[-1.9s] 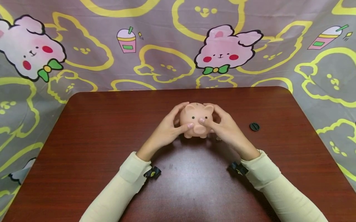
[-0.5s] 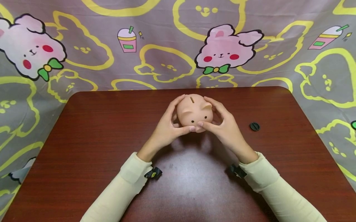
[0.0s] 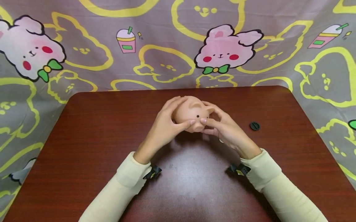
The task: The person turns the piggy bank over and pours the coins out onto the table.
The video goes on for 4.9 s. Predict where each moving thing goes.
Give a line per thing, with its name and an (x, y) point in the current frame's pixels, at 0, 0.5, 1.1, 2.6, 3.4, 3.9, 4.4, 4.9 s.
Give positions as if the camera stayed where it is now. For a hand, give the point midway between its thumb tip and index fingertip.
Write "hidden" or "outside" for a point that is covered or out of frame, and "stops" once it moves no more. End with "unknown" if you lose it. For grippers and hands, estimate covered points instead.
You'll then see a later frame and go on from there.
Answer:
left hand: (191, 109) (191, 108) (191, 105) (185, 107) (185, 103) (186, 104) (187, 106) (186, 110)
right hand: (202, 110) (201, 111) (202, 105) (192, 108) (197, 103) (198, 104) (197, 104) (188, 114)

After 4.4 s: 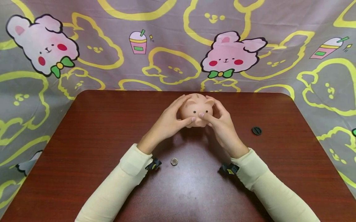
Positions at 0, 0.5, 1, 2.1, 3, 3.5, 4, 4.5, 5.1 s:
pink piggy bank: (197, 110) (195, 110) (194, 111) (194, 117) (196, 110) (197, 111) (196, 111) (199, 112) (200, 115)
left hand: (193, 106) (191, 110) (190, 110) (191, 110) (191, 111) (191, 112) (191, 113) (194, 109) (192, 107)
right hand: (202, 105) (194, 114) (195, 111) (199, 111) (199, 114) (200, 115) (199, 116) (205, 107) (206, 108)

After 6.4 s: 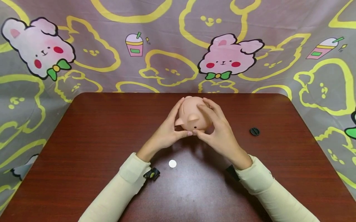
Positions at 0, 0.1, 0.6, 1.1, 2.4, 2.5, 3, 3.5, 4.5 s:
left hand: (189, 115) (189, 115) (189, 112) (190, 111) (192, 114) (192, 114) (192, 112) (192, 110) (196, 117)
right hand: (196, 118) (196, 118) (202, 113) (209, 109) (198, 118) (198, 119) (201, 113) (207, 111) (205, 115)

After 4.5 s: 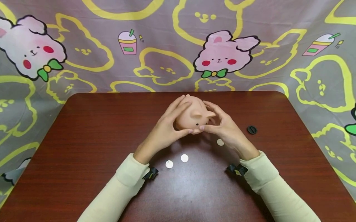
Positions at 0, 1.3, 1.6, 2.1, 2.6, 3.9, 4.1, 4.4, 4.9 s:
right hand: (201, 114) (202, 112) (202, 112) (195, 120) (193, 121) (201, 112) (201, 114) (198, 119) (196, 124)

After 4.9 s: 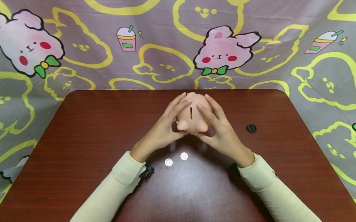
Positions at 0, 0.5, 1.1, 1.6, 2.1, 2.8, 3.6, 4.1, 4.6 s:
pink piggy bank: (192, 113) (197, 116) (198, 122) (198, 124) (196, 116) (193, 113) (195, 113) (194, 113) (193, 116)
left hand: (189, 118) (191, 117) (193, 112) (192, 114) (192, 114) (191, 114) (192, 110) (197, 114) (199, 119)
right hand: (196, 121) (201, 117) (201, 114) (199, 117) (200, 112) (195, 119) (203, 111) (201, 115) (197, 119)

